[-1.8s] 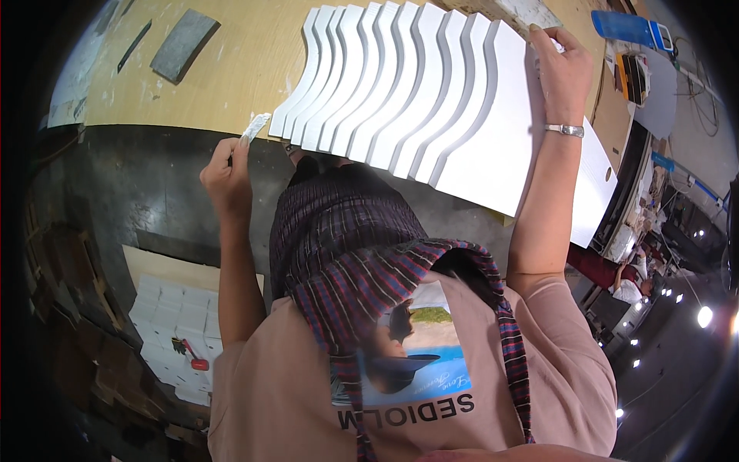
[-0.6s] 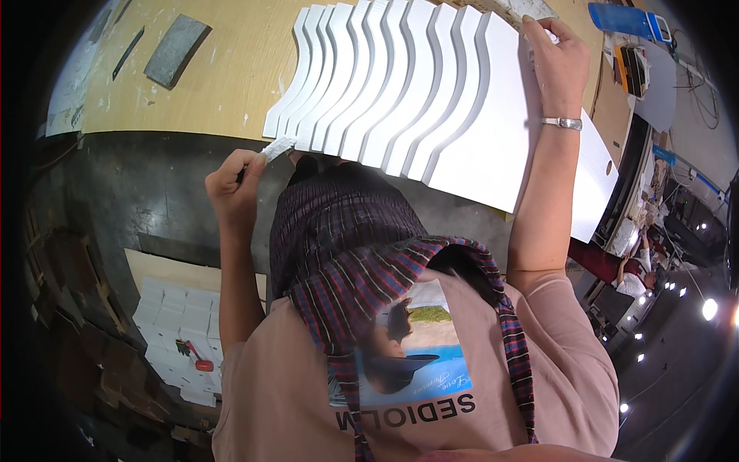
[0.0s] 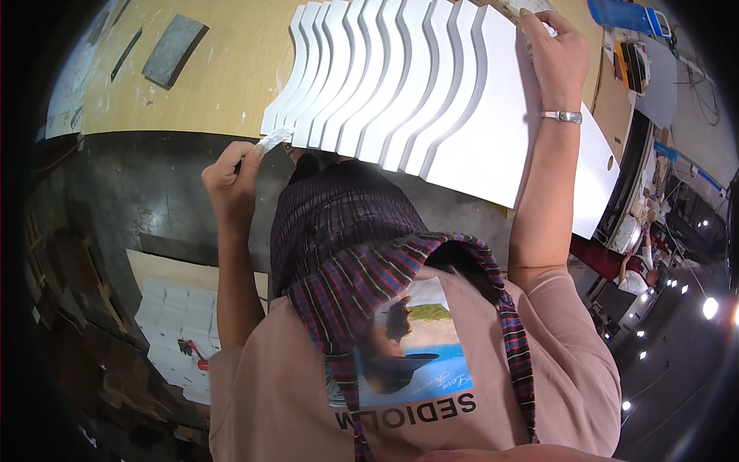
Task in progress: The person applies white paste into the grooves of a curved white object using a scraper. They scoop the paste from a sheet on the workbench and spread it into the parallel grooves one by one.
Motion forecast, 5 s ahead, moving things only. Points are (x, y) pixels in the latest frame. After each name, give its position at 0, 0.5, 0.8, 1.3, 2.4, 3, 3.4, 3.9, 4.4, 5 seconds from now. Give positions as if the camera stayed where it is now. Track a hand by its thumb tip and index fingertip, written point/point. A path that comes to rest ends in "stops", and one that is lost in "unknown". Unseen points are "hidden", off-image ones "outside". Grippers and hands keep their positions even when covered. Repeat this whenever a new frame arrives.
paste-coated metal scraper: (268, 143) (261, 143) (261, 145) (259, 136) (289, 131) (284, 124) (329, 106) (342, 96) (341, 95) (346, 91)
left hand: (259, 146)/(254, 153) (251, 148)/(247, 153) (253, 149)/(250, 157) (251, 144)/(249, 151) (276, 138)/(271, 139) (270, 130)/(264, 132) (319, 103)/(318, 117) (332, 93)/(332, 108) (330, 90)/(324, 97) (329, 91)/(324, 88)

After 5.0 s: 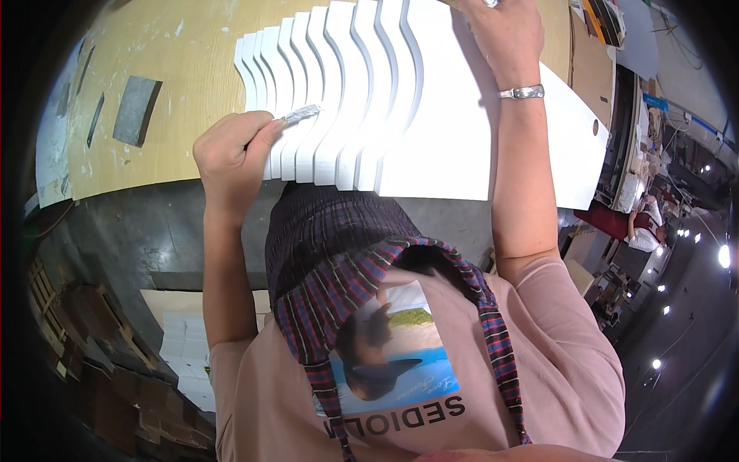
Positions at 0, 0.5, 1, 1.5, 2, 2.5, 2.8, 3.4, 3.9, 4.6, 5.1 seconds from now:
paste-coated metal scraper: (292, 118) (288, 101) (297, 86) (309, 87) (309, 78) (270, 109) (277, 147) (281, 140) (282, 147) (296, 172) (303, 168)
left hand: (276, 121)/(270, 121) (275, 114)/(266, 112) (283, 93)/(274, 93) (293, 93)/(291, 101) (296, 87)/(289, 87) (256, 114)/(252, 123) (262, 149)/(258, 158) (264, 146)/(257, 147) (265, 151)/(259, 151) (277, 174)/(270, 177) (286, 171)/(279, 173)

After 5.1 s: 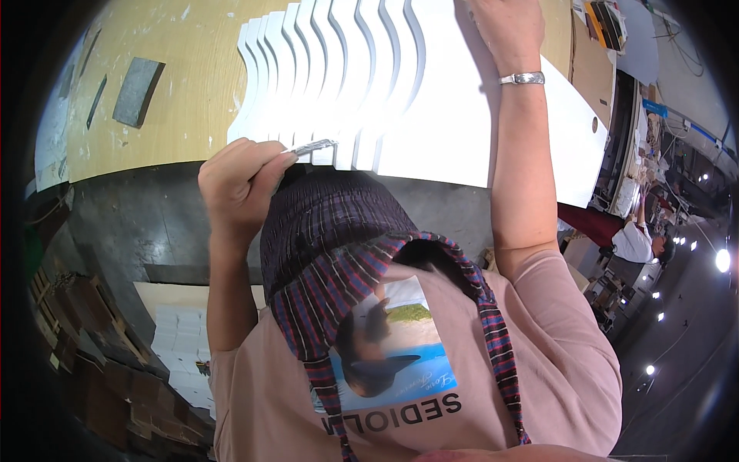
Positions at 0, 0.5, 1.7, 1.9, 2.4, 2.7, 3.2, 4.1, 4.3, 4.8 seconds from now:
paste-coated metal scraper: (304, 149) (303, 138) (303, 148) (310, 131) (283, 114) (261, 98) (238, 42) (264, 26) (281, 22) (283, 14)
left hand: (287, 152)/(280, 153) (287, 148)/(285, 152) (285, 152)/(279, 156) (291, 140)/(284, 141) (268, 124)/(267, 125) (247, 109)/(250, 111) (226, 52)/(232, 57) (250, 33)/(252, 38) (262, 27)/(263, 33) (266, 23)/(269, 30)
right hand: outside outside outside outside outside outside outside/(467, 0) outside/(477, 5) stops

